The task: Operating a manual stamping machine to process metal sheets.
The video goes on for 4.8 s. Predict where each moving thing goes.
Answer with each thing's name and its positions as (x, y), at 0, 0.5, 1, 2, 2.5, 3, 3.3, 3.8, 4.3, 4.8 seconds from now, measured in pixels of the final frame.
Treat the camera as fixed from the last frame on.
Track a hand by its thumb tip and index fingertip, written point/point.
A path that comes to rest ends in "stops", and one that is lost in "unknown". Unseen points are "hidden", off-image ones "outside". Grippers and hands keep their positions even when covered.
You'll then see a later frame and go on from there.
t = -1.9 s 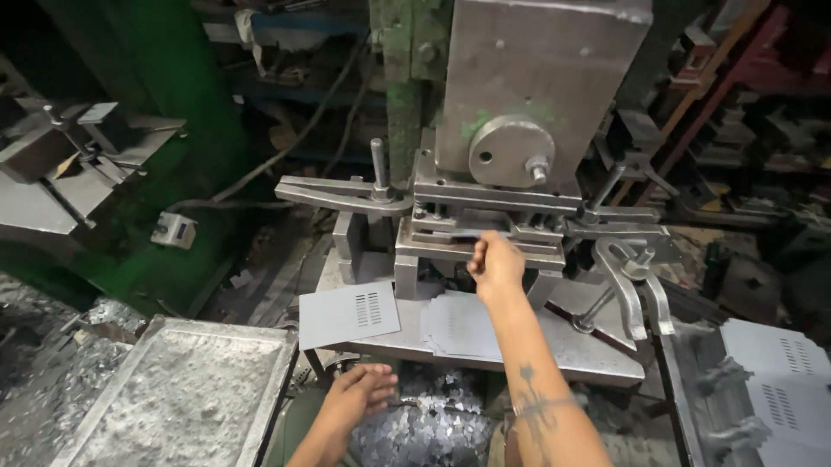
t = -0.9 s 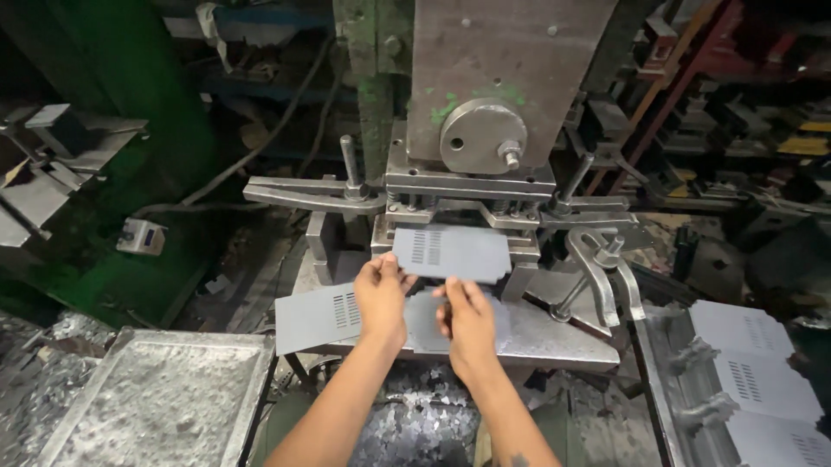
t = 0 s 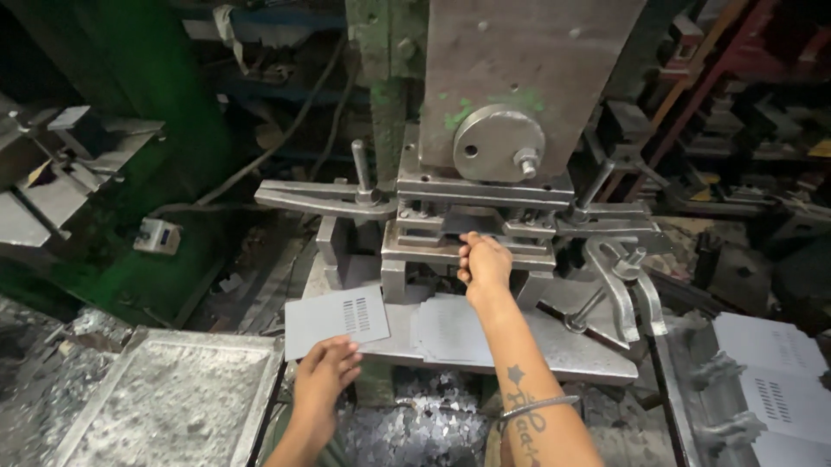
slotted grey metal sheet: (473, 226) (480, 226) (472, 231) (460, 329) stops
slotted grey metal sheet: (336, 319) (336, 319) (328, 323) (479, 265) (476, 226) (474, 225) (475, 224) (478, 230) (478, 239) (440, 436)
left hand: (337, 347)/(346, 340) (286, 347)/(292, 358) (286, 365)/(289, 358) (414, 278)/(423, 276) (314, 361)/(323, 355) (270, 363)/(278, 358) (254, 378)/(269, 379) (222, 424)/(237, 423) (238, 379)/(253, 374) (411, 385)/(411, 397)
right hand: (475, 233)/(465, 236) (479, 232)/(469, 234) (479, 239)/(475, 238) (476, 292)/(465, 291) (465, 233)/(459, 235) (475, 234)/(469, 236) (476, 234)/(470, 235) (477, 235)/(470, 239) (488, 247)/(486, 251) (485, 435)/(463, 434)

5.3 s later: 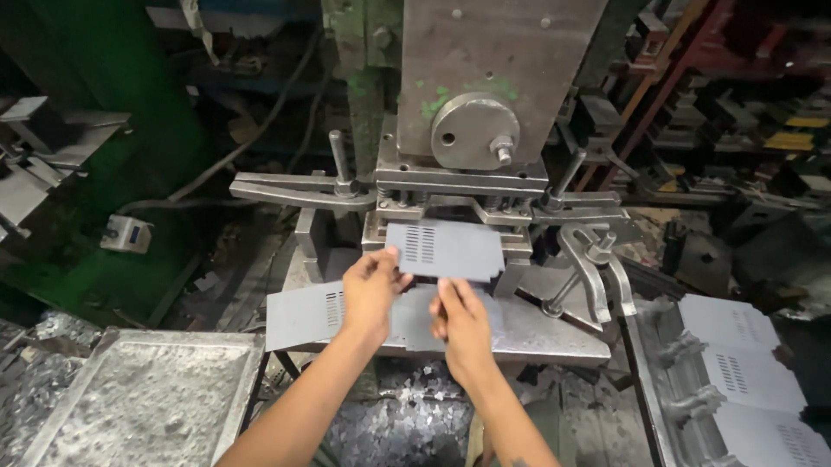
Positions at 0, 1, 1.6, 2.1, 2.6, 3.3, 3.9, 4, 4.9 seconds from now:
slotted grey metal sheet: (444, 249) (449, 214) (450, 215) (449, 215) (450, 217) (451, 217) (457, 276) (459, 307) (428, 322)
slotted grey metal sheet: (309, 315) (309, 315) (309, 315) (309, 315) (309, 315) (312, 319) (294, 334) (295, 337) (443, 246)
left hand: (390, 253)/(398, 257) (298, 341)/(311, 340) (267, 346)/(274, 341) (269, 342)/(274, 352) (262, 346)/(276, 352) (266, 359)/(272, 360) (246, 375)/(255, 372) (245, 380)/(252, 375) (402, 272)/(407, 276)
right hand: (445, 285)/(436, 286) (438, 225)/(428, 227) (449, 226)/(440, 226) (450, 226)/(439, 228) (451, 227)/(441, 229) (451, 224)/(443, 226) (463, 310)/(461, 316) (464, 339)/(458, 351) (457, 268)/(450, 273)

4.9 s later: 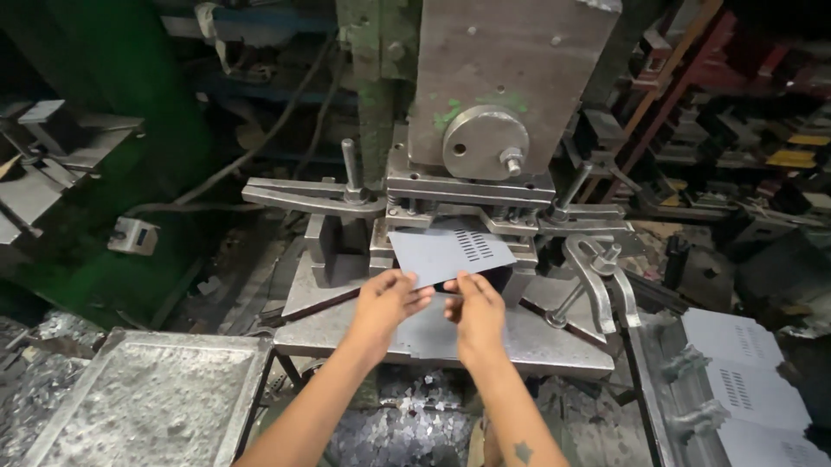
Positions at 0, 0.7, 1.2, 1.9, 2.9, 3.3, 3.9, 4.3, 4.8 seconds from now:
slotted grey metal sheet: (451, 253) (458, 224) (454, 224) (456, 227) (447, 270) (453, 228) (456, 226) (455, 225) (455, 233)
left hand: (409, 278)/(414, 282) (338, 316)/(349, 317) (332, 330)/(342, 326) (306, 347)/(315, 348) (395, 278)/(404, 282) (370, 301)/(382, 300) (364, 343)/(375, 340) (344, 356)/(356, 358) (343, 369)/(355, 369)
right hand: (463, 276)/(455, 280) (449, 234)/(441, 234) (456, 234)/(448, 235) (457, 233)/(451, 231) (462, 330)/(447, 314) (449, 240)/(441, 241) (458, 235)/(449, 237) (460, 233)/(448, 236) (459, 241)/(455, 240)

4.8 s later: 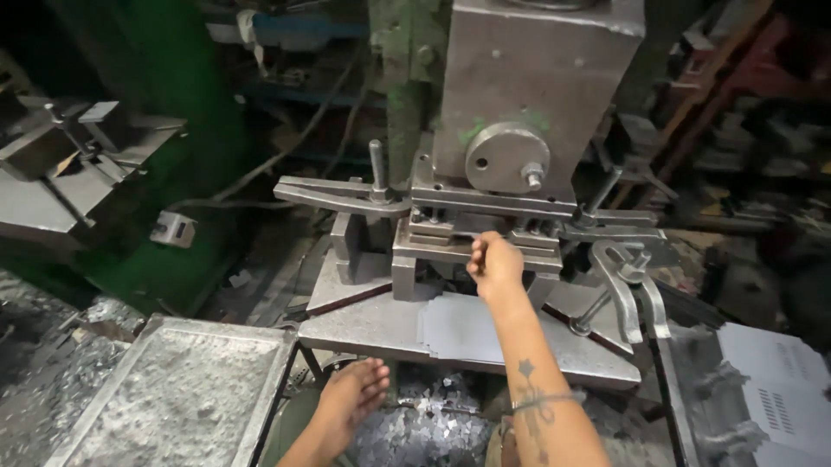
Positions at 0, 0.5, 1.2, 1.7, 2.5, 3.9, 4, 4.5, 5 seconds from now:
slotted grey metal sheet: (483, 233) (460, 371) (530, 348) (533, 341) (514, 303) (505, 305) (505, 305) (512, 315) (501, 321)
left hand: (368, 364)/(380, 365) (424, 383)/(431, 368) (411, 365)/(430, 348) (438, 376)/(454, 360) (453, 361)/(449, 336) (447, 355)/(452, 341) (448, 357)/(454, 343) (446, 325)/(454, 322) (443, 308)/(454, 289)
right hand: (487, 241)/(483, 241) (493, 416)/(477, 420) (551, 391)/(550, 353) (554, 384)/(553, 351) (483, 361)/(482, 335) (504, 346)/(498, 327) (501, 342)/(497, 327) (515, 358)/(517, 328) (506, 366)/(508, 332)

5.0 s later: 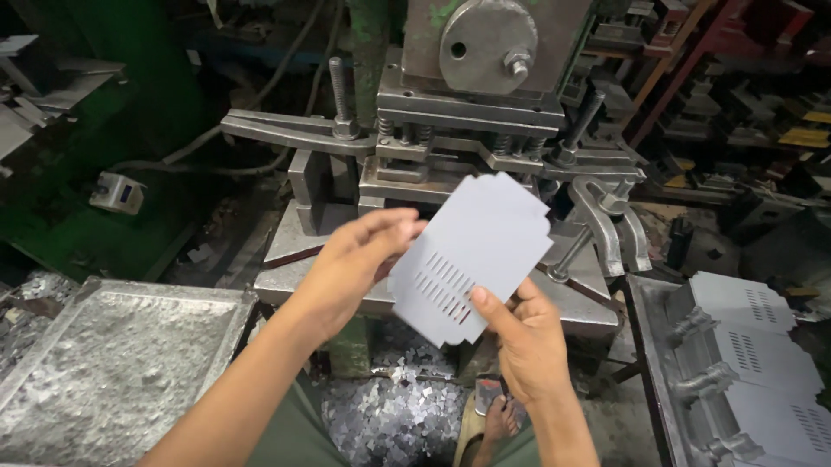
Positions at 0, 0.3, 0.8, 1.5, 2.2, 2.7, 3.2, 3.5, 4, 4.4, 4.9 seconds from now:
slotted grey metal sheet: (471, 258) (451, 275) (446, 281) (443, 298) (418, 369) (451, 250) (443, 273) stops
left hand: (407, 231)/(420, 217) (426, 196)/(439, 194) (430, 192)/(437, 203) (418, 218)/(424, 232) (378, 335)/(392, 337) (460, 315)/(474, 323) (369, 328)/(380, 325) (372, 286)/(376, 284) (390, 282)/(386, 275) (390, 278)/(379, 272) (387, 277)/(376, 271)
right hand: (476, 299)/(478, 266) (464, 315)/(461, 282) (461, 319)/(457, 290) (476, 311)/(468, 292) (518, 380)/(502, 338) (452, 305)/(460, 248) (422, 315)/(435, 278) (483, 277)/(498, 267) (489, 297)/(496, 283) (484, 299)/(487, 285) (482, 299)/(486, 284)

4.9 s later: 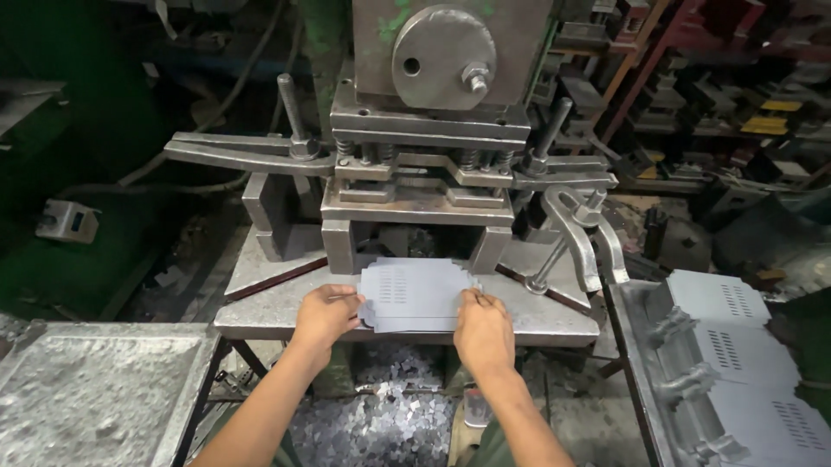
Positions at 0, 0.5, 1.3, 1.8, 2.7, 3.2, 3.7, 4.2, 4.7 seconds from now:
slotted grey metal sheet: (417, 291) (397, 300) (373, 320) hidden hidden hidden hidden hidden hidden
stack of notched metal sheets: (417, 296) (401, 306) (375, 323) (425, 287) (428, 292) (315, 363) (274, 315) stops
left hand: (361, 299)/(350, 292) (342, 324)/(339, 317) (332, 342)/(338, 329) (375, 296)/(373, 282) (380, 305)/(384, 289) (266, 402)/(275, 403) (246, 355)/(255, 356) (357, 353)/(360, 341) (378, 312)/(364, 299)
right hand: (462, 313)/(465, 297) (453, 323)/(448, 302) (437, 307)/(449, 279) (470, 297)/(479, 269) (472, 309)/(479, 290) (422, 304)/(418, 291) (446, 310)/(437, 305) (488, 313)/(493, 304) (469, 313)/(475, 298)

